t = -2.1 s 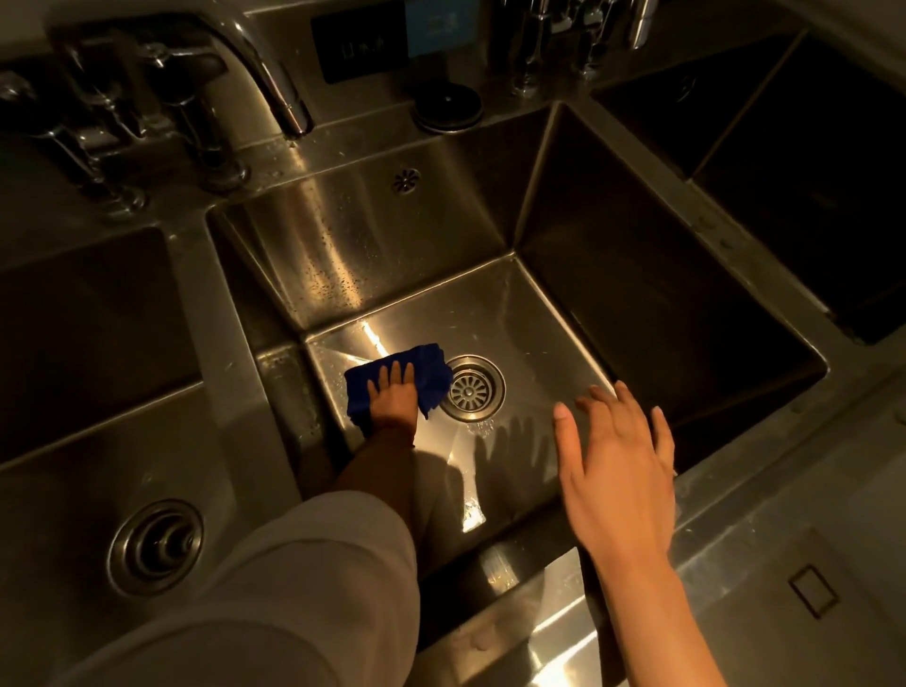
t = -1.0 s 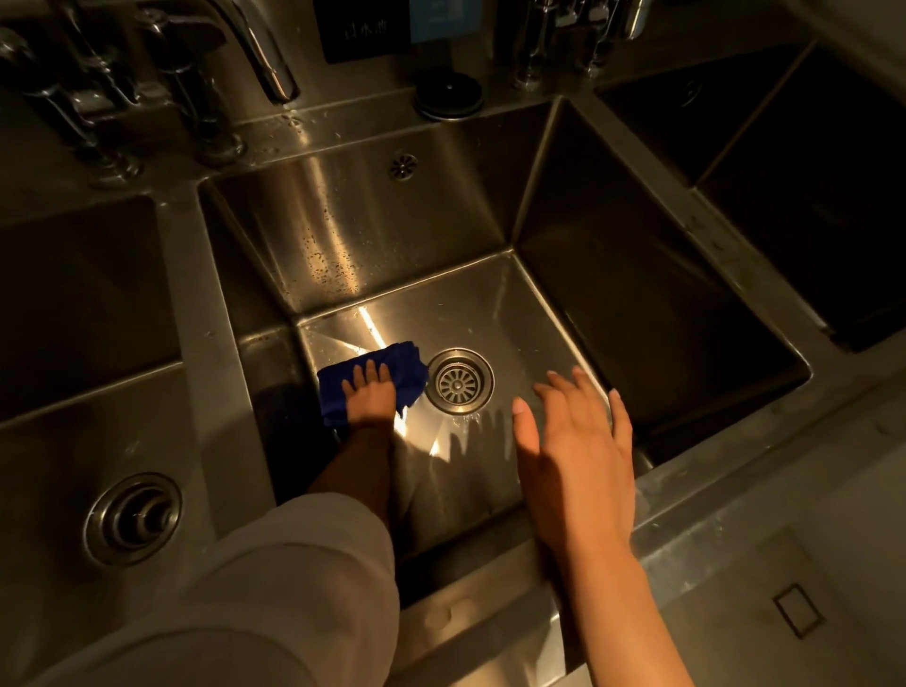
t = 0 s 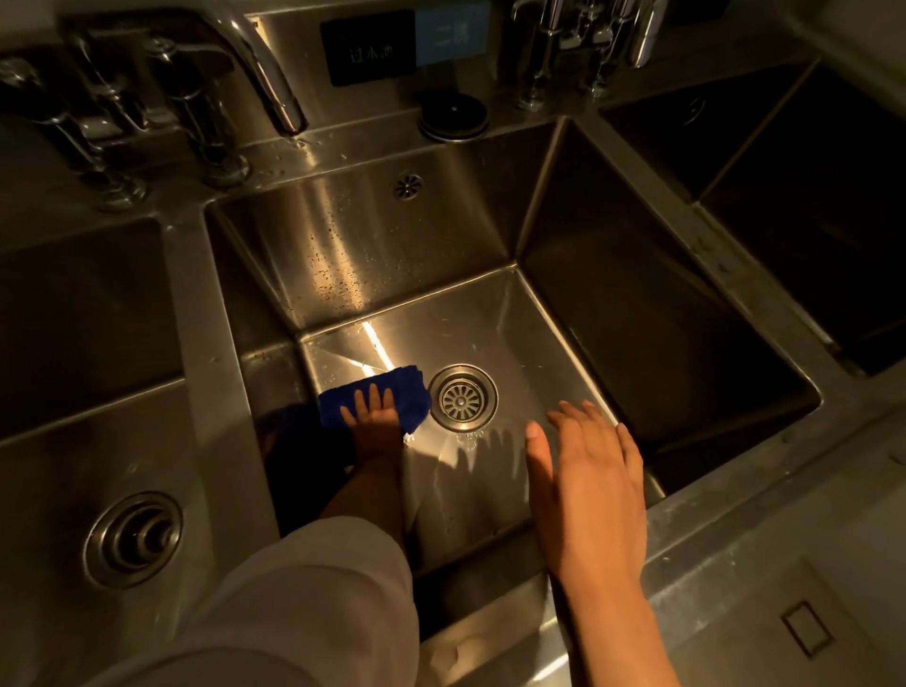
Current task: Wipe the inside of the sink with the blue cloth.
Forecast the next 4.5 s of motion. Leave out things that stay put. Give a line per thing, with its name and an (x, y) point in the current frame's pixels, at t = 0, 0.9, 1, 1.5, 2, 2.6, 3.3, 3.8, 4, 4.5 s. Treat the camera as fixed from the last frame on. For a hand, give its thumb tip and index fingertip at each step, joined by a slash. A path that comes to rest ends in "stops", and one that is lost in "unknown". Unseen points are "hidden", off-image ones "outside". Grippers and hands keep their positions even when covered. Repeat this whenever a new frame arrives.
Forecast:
blue cloth: (374, 399) (368, 382) (373, 389) (391, 411) (405, 434) (427, 458) (428, 451) (418, 459) (414, 440) (424, 450)
left hand: (389, 412)/(384, 384) (381, 391)/(374, 363) (383, 394)/(377, 368) (407, 428)/(400, 390) (418, 455)/(421, 414) (429, 474)/(446, 446) (432, 477)/(448, 433) (430, 475)/(437, 439) (423, 458)/(435, 417) (423, 477)/(448, 441)
right hand: (532, 427)/(544, 418) (531, 424)/(543, 415) (531, 425)/(544, 416) (530, 423)/(541, 420) (531, 425)/(544, 420) (539, 424)/(548, 418) (544, 420)/(555, 415) (545, 421)/(553, 417) (547, 421)/(553, 416) (557, 419)/(568, 416)

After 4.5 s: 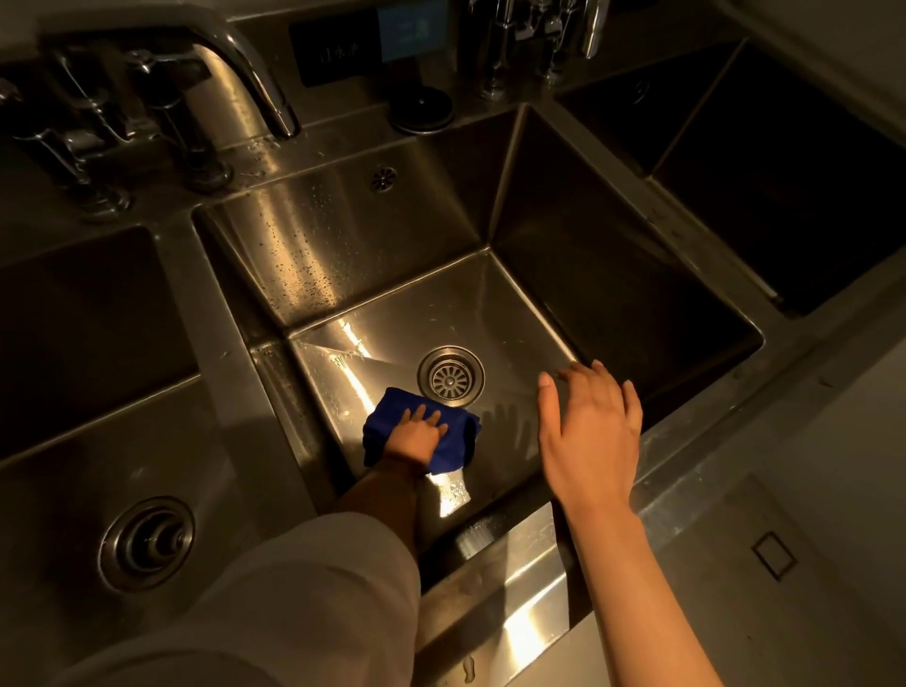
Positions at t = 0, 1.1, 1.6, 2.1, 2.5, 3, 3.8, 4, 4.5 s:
blue cloth: (420, 429) (431, 431) (431, 446) (430, 451) (431, 454) (432, 453) (456, 441) (469, 432) (457, 442)
left hand: (422, 454)/(442, 418) (455, 450)/(453, 421) (443, 483)/(455, 449) (433, 484)/(456, 452) (437, 487)/(458, 452) (439, 470)/(448, 438) (471, 462)/(480, 430) (487, 452)/(495, 421) (466, 464)/(473, 432)
right hand: (545, 376)/(553, 375) (617, 393)/(626, 386) (640, 408)/(636, 401) (639, 408)/(637, 399) (640, 406)/(638, 398) stops

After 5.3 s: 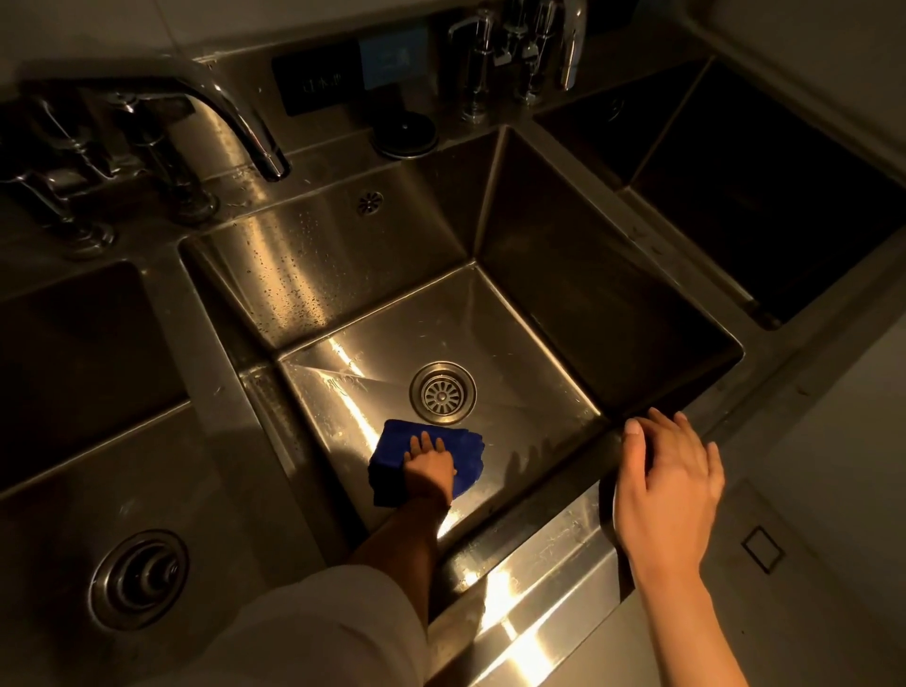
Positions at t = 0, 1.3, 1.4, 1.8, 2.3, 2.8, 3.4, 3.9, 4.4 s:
blue cloth: (426, 459) (428, 455) (428, 455) (436, 446) (458, 410) (479, 378) (492, 363) (554, 379) (599, 337)
left hand: (451, 464)/(434, 431) (428, 458)/(434, 425) (431, 459)/(435, 425) (436, 452)/(442, 416) (447, 417)/(470, 376) (476, 383)/(503, 329) (521, 390)/(558, 307) (569, 502)/(588, 366) (549, 445)/(633, 337)
right hand: (636, 424)/(628, 414) (632, 422)/(625, 415) (634, 420)/(626, 416) (629, 422)/(623, 415) (589, 432)/(603, 411) (521, 409)/(545, 346) (550, 444)/(561, 369) (603, 454)/(647, 386) (667, 446)/(727, 351)

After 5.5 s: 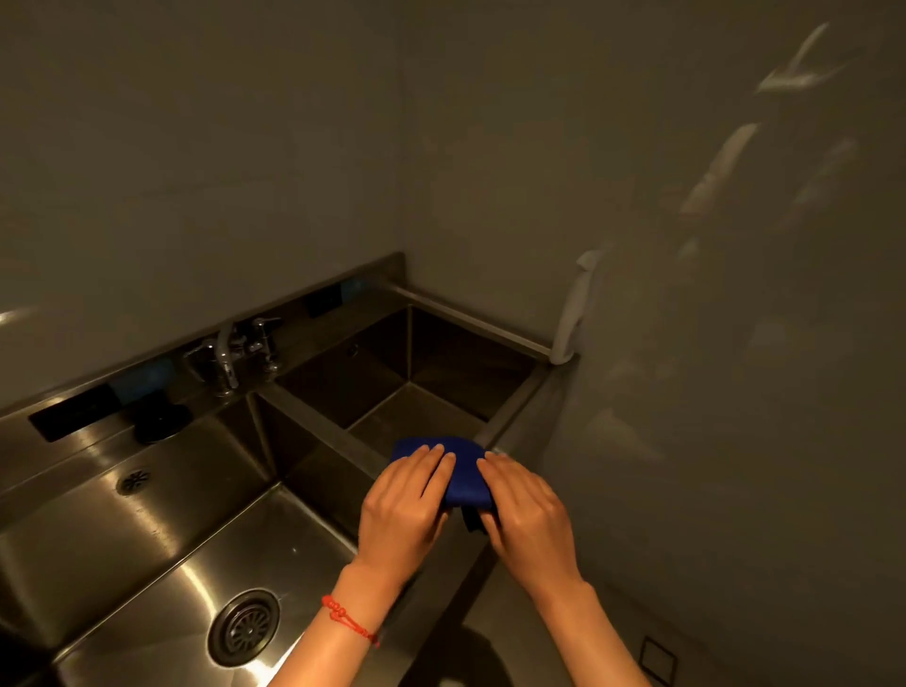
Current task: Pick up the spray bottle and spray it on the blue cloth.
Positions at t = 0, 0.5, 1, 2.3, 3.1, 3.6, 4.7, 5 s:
blue cloth: (447, 472) (526, 443) (580, 395) (649, 337) (645, 315) (646, 289) stops
translucent white spray bottle: (573, 312) (573, 312) (573, 312) (572, 313) (569, 320) (565, 324) stops
left hand: (440, 527)/(444, 472) (532, 477)/(536, 443) (583, 438)/(586, 393) (600, 305)/(599, 279) (601, 287)/(602, 261) (593, 283)/(592, 256) (578, 282)/(595, 259) (582, 268)/(602, 258)
right hand: (487, 536)/(482, 470) (552, 492)/(549, 438) (596, 439)/(597, 397) (683, 331)/(673, 337) (669, 318)/(672, 308) (672, 286)/(666, 286) stops

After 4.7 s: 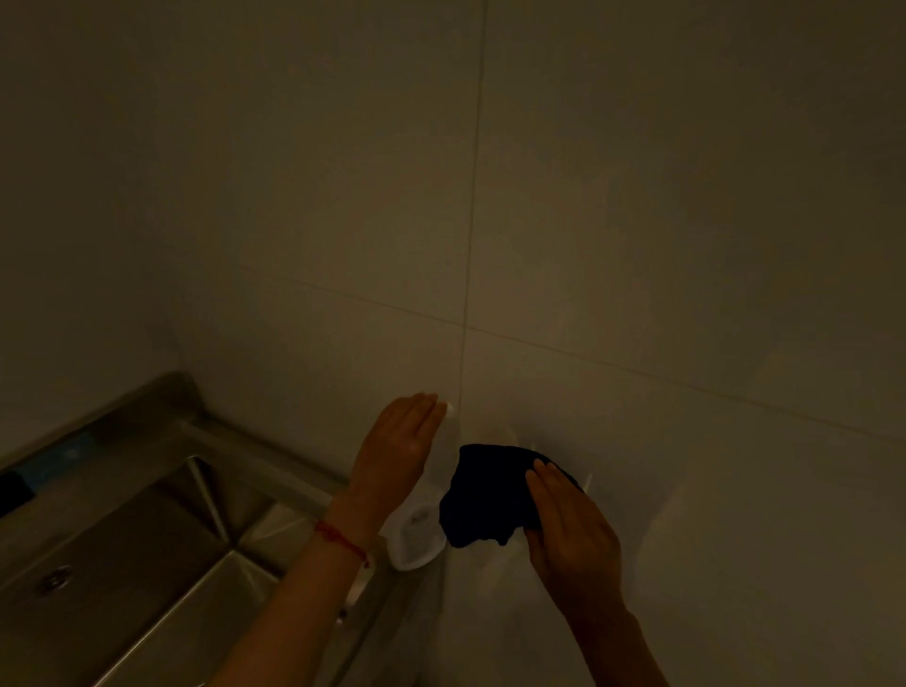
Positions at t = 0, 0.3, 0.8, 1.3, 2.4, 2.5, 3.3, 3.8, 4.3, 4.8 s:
blue cloth: (497, 492) (501, 493) (501, 496) (493, 489) (422, 503) (401, 515) outside hidden hidden hidden
translucent white spray bottle: (418, 499) (423, 499) (426, 499) (415, 497) (317, 585) (294, 622) outside hidden hidden hidden
left hand: (409, 449)/(430, 410) (406, 432)/(439, 410) (434, 421)/(448, 412) (434, 418)/(443, 416) (294, 484)/(304, 458) (269, 509)/(279, 478) outside unknown
right hand: (537, 493)/(537, 473) (542, 496)/(541, 474) (540, 499)/(538, 477) (530, 491)/(530, 471) (466, 486)/(450, 467) (447, 496)/(429, 475) (155, 678)/(80, 658) outside unknown

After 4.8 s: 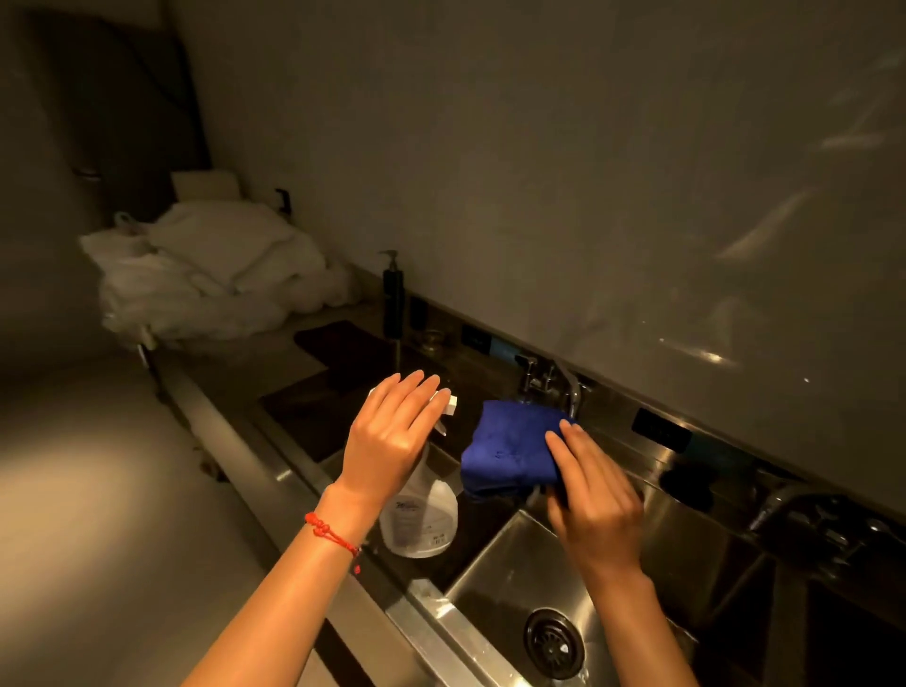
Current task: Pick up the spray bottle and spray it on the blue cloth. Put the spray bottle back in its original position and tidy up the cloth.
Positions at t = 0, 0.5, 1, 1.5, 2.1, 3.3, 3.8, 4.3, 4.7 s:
blue cloth: (515, 446) (370, 403) (260, 364) (256, 340) (285, 311) (309, 283) (334, 278) (343, 275) (354, 275)
translucent white spray bottle: (419, 487) (283, 456) (162, 401) (175, 368) (222, 320) (260, 283) (285, 276) (304, 265) (327, 266)
left hand: (421, 422)/(438, 394) (275, 398)/(293, 368) (170, 346)/(184, 324) (180, 325)/(189, 302) (223, 280)/(237, 269) (277, 250)/(288, 245) (297, 244)/(310, 241) (321, 239)/(329, 237) (341, 249)/(348, 238)
right hand: (557, 490)/(558, 436) (397, 426)/(401, 387) (290, 387)/(285, 349) (281, 359)/(277, 323) (307, 326)/(304, 296) (318, 300)/(321, 273) (343, 298)/(345, 269) (351, 290)/(354, 267) (357, 292)/(362, 269)

